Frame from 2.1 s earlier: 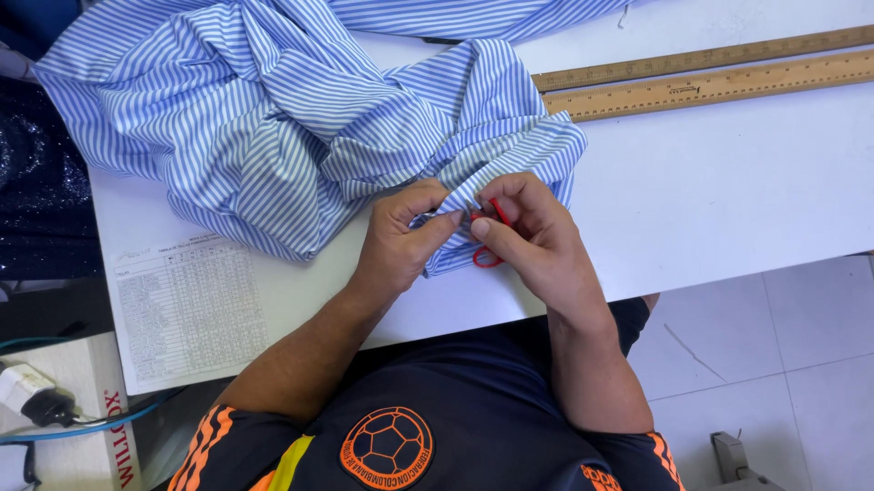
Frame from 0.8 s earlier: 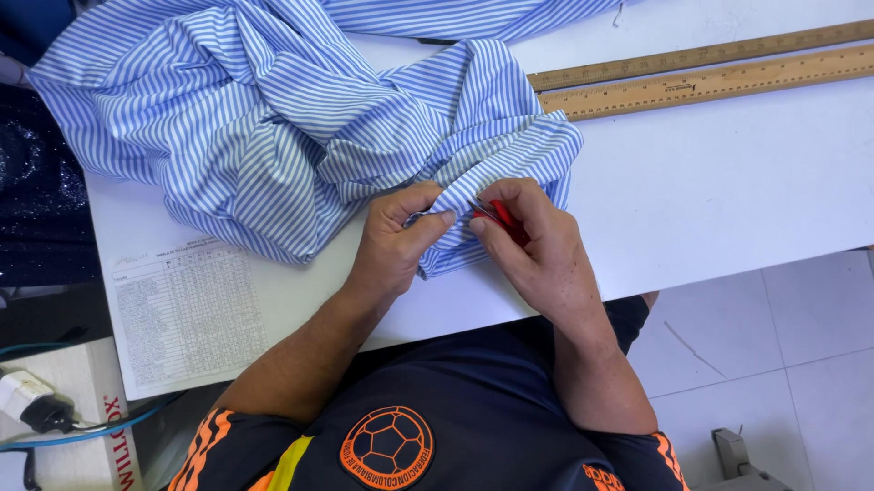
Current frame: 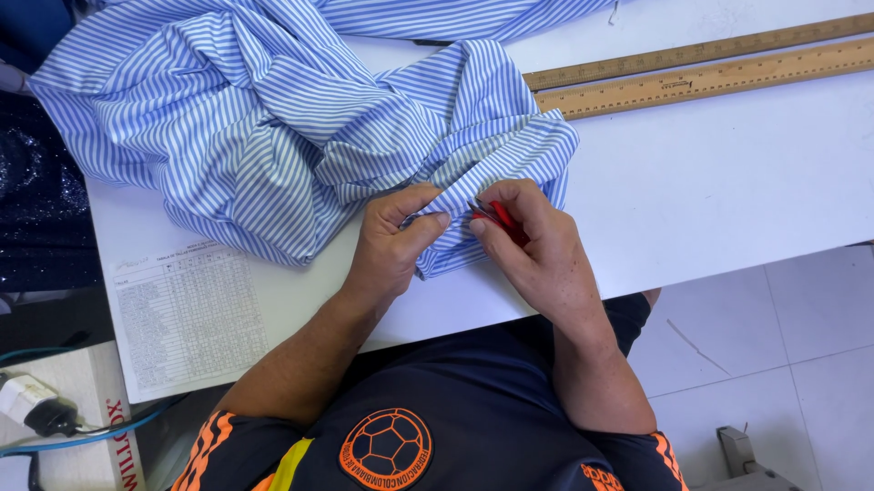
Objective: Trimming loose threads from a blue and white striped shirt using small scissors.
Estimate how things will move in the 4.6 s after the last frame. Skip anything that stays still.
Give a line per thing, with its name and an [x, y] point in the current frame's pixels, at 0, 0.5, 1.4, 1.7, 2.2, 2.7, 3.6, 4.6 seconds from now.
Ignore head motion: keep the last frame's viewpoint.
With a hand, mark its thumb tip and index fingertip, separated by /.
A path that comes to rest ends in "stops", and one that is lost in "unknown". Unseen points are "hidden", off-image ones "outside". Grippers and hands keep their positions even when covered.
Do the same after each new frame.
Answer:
small red scissors: [500, 221] [487, 220] [506, 250] [489, 255] [538, 220] [771, 49] [532, 163] [560, 185]
left hand: [450, 217]/[463, 207] [452, 220]/[468, 221] [456, 212]/[466, 213] [457, 216]/[465, 219] [451, 208]/[454, 211] [448, 217]/[455, 206] [434, 204]/[454, 193] [453, 210]/[459, 207]
right hand: [478, 224]/[483, 199] [471, 225]/[482, 174] [471, 230]/[477, 222] [469, 219]/[456, 214] [503, 208]/[500, 215] outside/[822, 5] [498, 188]/[467, 165] [522, 175]/[528, 146]

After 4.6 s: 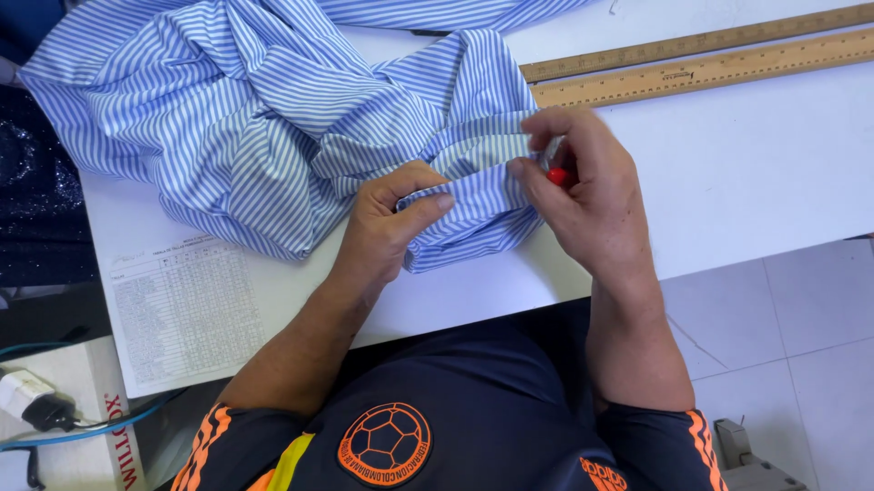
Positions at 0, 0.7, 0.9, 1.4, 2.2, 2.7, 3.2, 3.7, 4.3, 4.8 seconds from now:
small red scissors: [559, 175] [494, 212] [487, 214] [486, 213] [487, 213] [486, 224] [494, 215] [493, 213] [492, 215] [500, 218]
left hand: [451, 200]/[457, 197] [447, 195]/[455, 199] [447, 197]/[456, 201] [447, 197]/[456, 199] [449, 199]/[459, 199] [452, 197]/[454, 204] [450, 195]/[458, 195] [448, 194]/[458, 195] [455, 199]/[463, 205] [429, 191]/[443, 174]
right hand: [520, 164]/[526, 134] [473, 224]/[477, 195] [464, 226]/[474, 201] [463, 226]/[474, 198] [465, 225]/[473, 198] [468, 226]/[477, 192] [472, 224]/[481, 195] [470, 221]/[480, 192] [480, 213]/[486, 181] [477, 224]/[486, 198]

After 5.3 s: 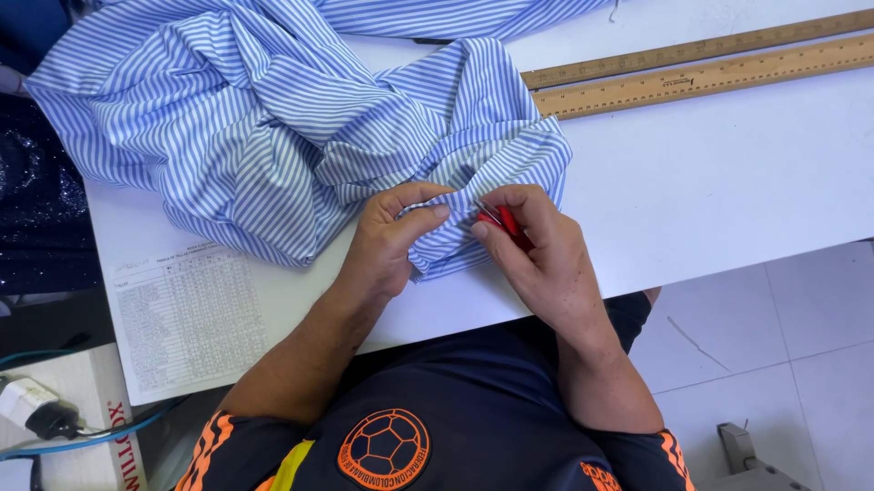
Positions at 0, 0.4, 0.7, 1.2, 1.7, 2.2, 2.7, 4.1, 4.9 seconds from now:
blue and white striped shirt: [309, 130] [306, 129] [317, 127] [315, 134] [395, 85] [345, 123] [330, 122] [313, 125] [313, 122]
small red scissors: [503, 222] [521, 226] [581, 148] [559, 168] outside [703, 169] [693, 153] [514, 214] [514, 205]
left hand: [448, 209]/[458, 190] [436, 204]/[443, 186] [454, 233]/[466, 227] [434, 215]/[450, 208] [439, 12]/outside [416, 164]/[425, 158] [446, 203]/[448, 211] [469, 181]/[482, 188] [479, 196]/[485, 196]
right hand: [479, 228]/[486, 203] [493, 222]/[499, 205] [553, 158]/[530, 131] [536, 196]/[499, 176] [806, 109]/[822, 70] [660, 164]/[654, 132] [657, 154]/[653, 136] [494, 222]/[493, 195] [495, 208]/[500, 182]

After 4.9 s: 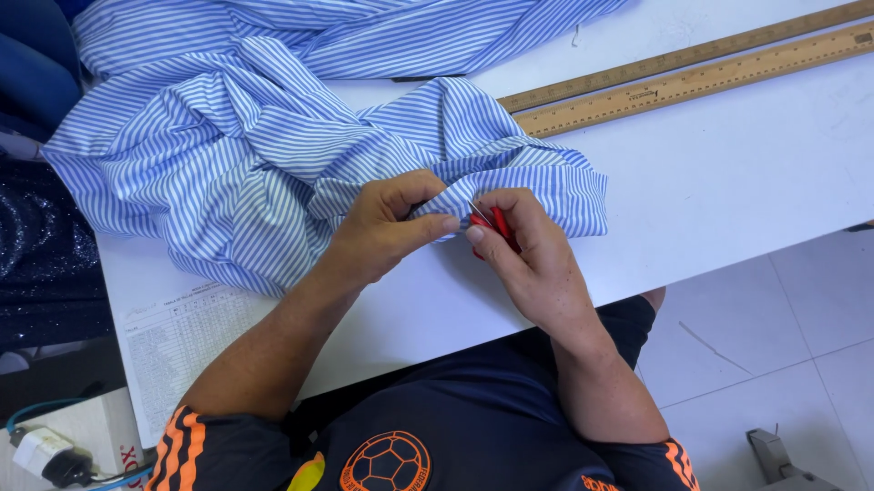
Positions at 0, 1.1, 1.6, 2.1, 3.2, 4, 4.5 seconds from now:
small red scissors: [492, 225] [504, 234] [493, 232] [495, 232] [495, 241] [500, 260] [522, 223]
left hand: [457, 220]/[462, 219] [450, 214]/[461, 214] [450, 216]/[466, 215] [456, 221]/[463, 227] [458, 223]/[457, 240] [462, 228]/[466, 237] [447, 220]/[469, 219]
right hand: [474, 230]/[476, 205] [491, 231]/[494, 205] [474, 239]/[480, 213] [474, 238]/[481, 213] [478, 235]/[479, 208] [487, 243]/[486, 215] [504, 220]/[518, 192]

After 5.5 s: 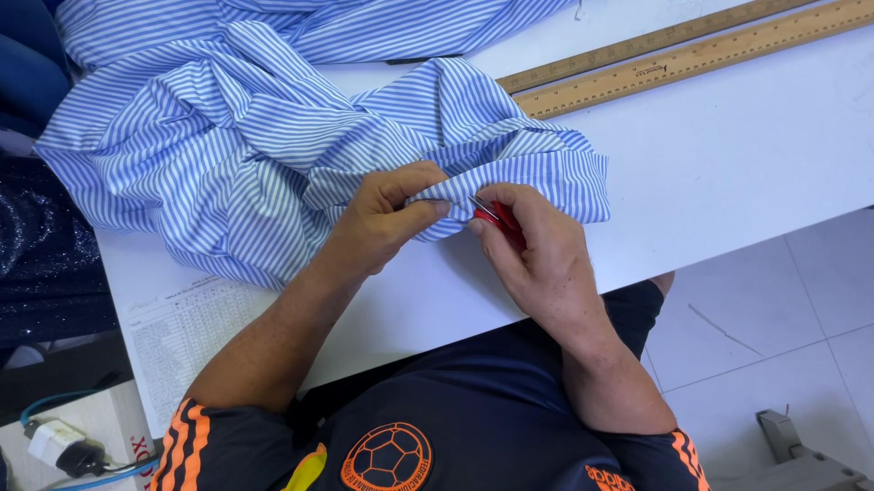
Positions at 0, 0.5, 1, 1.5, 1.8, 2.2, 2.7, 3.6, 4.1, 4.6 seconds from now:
blue and white striped shirt: [294, 153] [294, 153] [292, 153] [292, 153] [292, 154] [288, 157] [284, 160] [292, 133] [280, 130] [271, 148]
small red scissors: [497, 218] [497, 217] [490, 212] [480, 214] [482, 214] [521, 241] [493, 238] hidden hidden [563, 140]
left hand: [448, 205]/[472, 200] [454, 204]/[468, 206] [453, 210]/[460, 226] [453, 214]/[457, 230] [456, 212]/[460, 230] [460, 213]/[470, 208] [433, 214]/[454, 143] [422, 189]/[451, 159] [399, 173]/[423, 140] [411, 175]/[451, 141]
right hand: [475, 221]/[481, 192] [476, 220]/[482, 191] [471, 216]/[478, 179] [484, 220]/[471, 173] [482, 216]/[470, 174] [497, 214]/[485, 207] [462, 205]/[454, 192] outside outside [514, 163]/[495, 140]

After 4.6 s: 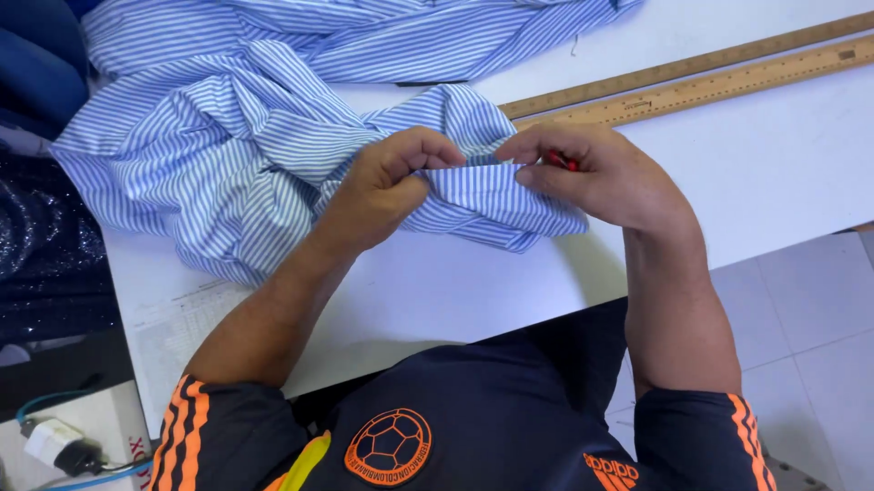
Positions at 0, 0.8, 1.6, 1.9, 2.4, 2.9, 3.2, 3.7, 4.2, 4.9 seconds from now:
blue and white striped shirt: [294, 157] [301, 172] [308, 169] stops
small red scissors: [560, 161] [539, 235] [524, 226] [521, 223] [511, 227] [521, 223] [520, 220] [519, 221] [518, 220] [531, 226]
left hand: [422, 187]/[460, 157] [479, 209]/[496, 199] [478, 208]/[501, 204] [483, 209]/[502, 205] [474, 206]/[492, 209] [476, 204]/[498, 201] [474, 204]/[500, 201] [478, 204]/[503, 204] [479, 204]/[500, 207] [474, 204]/[494, 209]
right hand: [515, 180]/[499, 158] [522, 240]/[515, 214] [501, 229]/[506, 204] [500, 227]/[505, 203] [499, 224]/[506, 187] [504, 226]/[510, 197] [503, 224]/[509, 196] [504, 225]/[511, 198] [503, 225]/[511, 198] [518, 216]/[529, 186]

